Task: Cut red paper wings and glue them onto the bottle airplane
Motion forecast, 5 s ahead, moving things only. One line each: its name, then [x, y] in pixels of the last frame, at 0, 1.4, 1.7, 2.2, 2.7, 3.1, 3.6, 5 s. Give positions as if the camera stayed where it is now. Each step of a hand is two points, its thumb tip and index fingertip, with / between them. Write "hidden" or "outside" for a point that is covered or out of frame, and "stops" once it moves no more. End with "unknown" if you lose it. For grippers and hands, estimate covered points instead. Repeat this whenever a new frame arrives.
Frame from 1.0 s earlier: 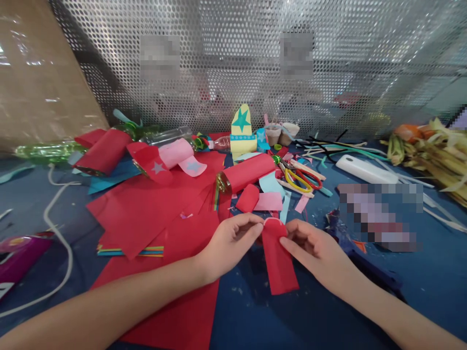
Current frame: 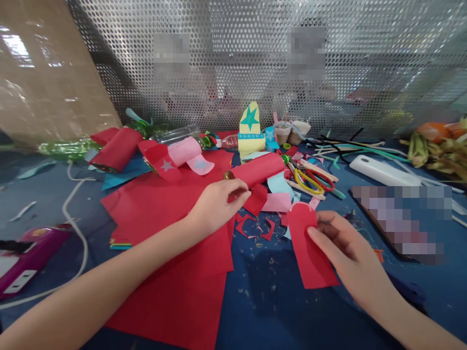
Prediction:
red paper strip with pink-edged rounded tip: [310, 247] [307, 224] [306, 227] [304, 226] [302, 228] [292, 246] [282, 267] [265, 201]
small rounded red paper piece: [256, 199] [261, 201] [262, 202] [263, 213] [256, 208] stops
left hand: [247, 195]/[248, 197] [258, 212]/[259, 211] [257, 212]/[256, 216] [258, 220]/[254, 226] [254, 198]/[251, 198] [279, 239]/[280, 234] [288, 258]/[287, 246] [267, 200]/[259, 200]
right hand: [308, 225]/[306, 225] [303, 224]/[301, 224] [301, 228]/[305, 225] [302, 229]/[303, 214] [307, 231]/[298, 224] [297, 245]/[296, 227] [300, 208]/[297, 214] unknown

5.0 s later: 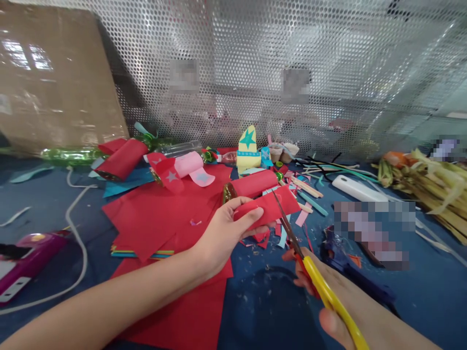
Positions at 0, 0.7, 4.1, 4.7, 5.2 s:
scissors with yellow and red handles: hidden [304, 263] [301, 273] stops

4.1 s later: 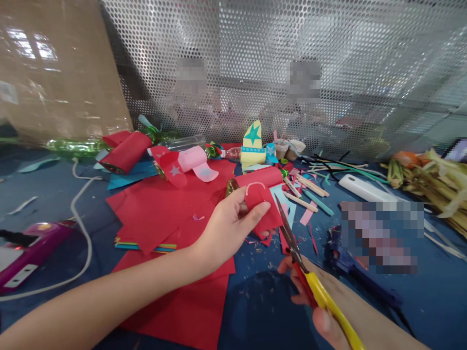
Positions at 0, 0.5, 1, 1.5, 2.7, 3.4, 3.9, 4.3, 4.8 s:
red paper strip with pink-edged rounded tip: [263, 206] [263, 207] [263, 207] [263, 207] [267, 216] [271, 222] [273, 229] stops
left hand: [270, 204]/[264, 203] [273, 204]/[265, 205] [271, 205]/[266, 207] [277, 215]/[272, 204] [271, 206]/[273, 213] [278, 210]/[278, 217] [283, 217]/[286, 228] stops
right hand: [305, 313]/[274, 269] [307, 310]/[278, 273] [318, 306]/[293, 294] [318, 297]/[297, 295] [311, 300]/[297, 287] [317, 302]/[287, 280] [306, 295]/[280, 273] [316, 297]/[274, 263] [308, 292]/[280, 271]

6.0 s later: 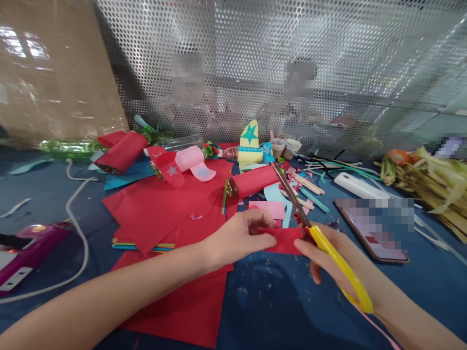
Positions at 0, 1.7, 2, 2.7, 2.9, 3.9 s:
red paper strip with pink-edged rounded tip: [283, 240] [268, 205] [267, 206] [266, 206] [266, 209] [271, 219]
scissors with yellow and red handles: [313, 231] [305, 264] stops
left hand: [280, 244]/[276, 238] [275, 211]/[273, 223] [276, 212]/[273, 222] [276, 210]/[272, 214] [271, 207]/[270, 216] [274, 215]/[273, 227]
right hand: [286, 240]/[293, 242] [313, 299]/[281, 266] [311, 299]/[291, 282] [311, 296]/[301, 286] [307, 299]/[300, 290] [315, 297]/[292, 288]

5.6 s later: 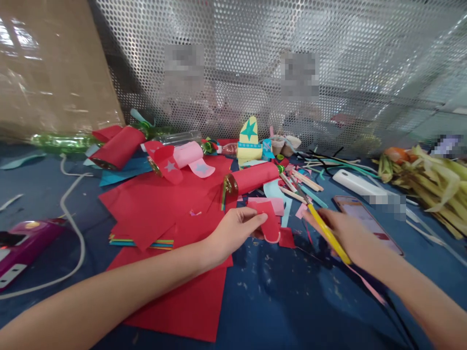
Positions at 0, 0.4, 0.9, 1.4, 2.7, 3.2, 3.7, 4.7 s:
red paper strip with pink-edged rounded tip: [267, 222] [268, 224] [266, 214] [279, 213] [278, 234] [290, 238] [283, 240] [280, 243]
scissors with yellow and red handles: [314, 213] [306, 196] [295, 179] [300, 189] stops
left hand: [272, 215]/[271, 230] [271, 224]/[266, 220] [268, 218]/[265, 225] [259, 204]/[259, 205] [257, 216]/[263, 219] [257, 223]/[264, 225] [258, 223]/[265, 223] [260, 230]/[265, 234]
right hand: [303, 214]/[315, 230] [302, 198]/[313, 204] [296, 187]/[302, 187] [288, 212]/[284, 211] [286, 228]/[274, 226] [285, 226]/[276, 228] [279, 231]/[268, 231] [277, 232]/[267, 231]

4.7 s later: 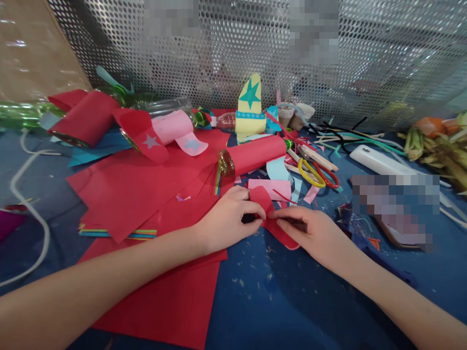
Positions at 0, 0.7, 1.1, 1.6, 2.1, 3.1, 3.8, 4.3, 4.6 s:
red paper strip with pink-edged rounded tip: [282, 230] [295, 219] [294, 243] [291, 256] stops
small rounded red paper piece: [261, 201] [263, 204] [262, 203] [268, 202] [274, 220] [275, 222] stops
dark blue hot glue gun: [361, 242] [361, 242] [361, 242] [361, 242] [367, 245] [363, 310] [335, 297] [335, 290] [332, 297]
left hand: [259, 218]/[265, 222] [257, 215]/[264, 219] [258, 217]/[269, 218] [261, 216]/[273, 218] [263, 227]/[275, 210] [265, 226]/[269, 221] [265, 231]/[269, 232] stops
right hand: [280, 220]/[267, 219] [296, 207]/[284, 204] [297, 230]/[279, 230] [318, 257]/[302, 252] [355, 253]/[362, 228] [337, 320]/[320, 294] [324, 316]/[301, 287] [325, 317]/[301, 284] [322, 314]/[295, 283]

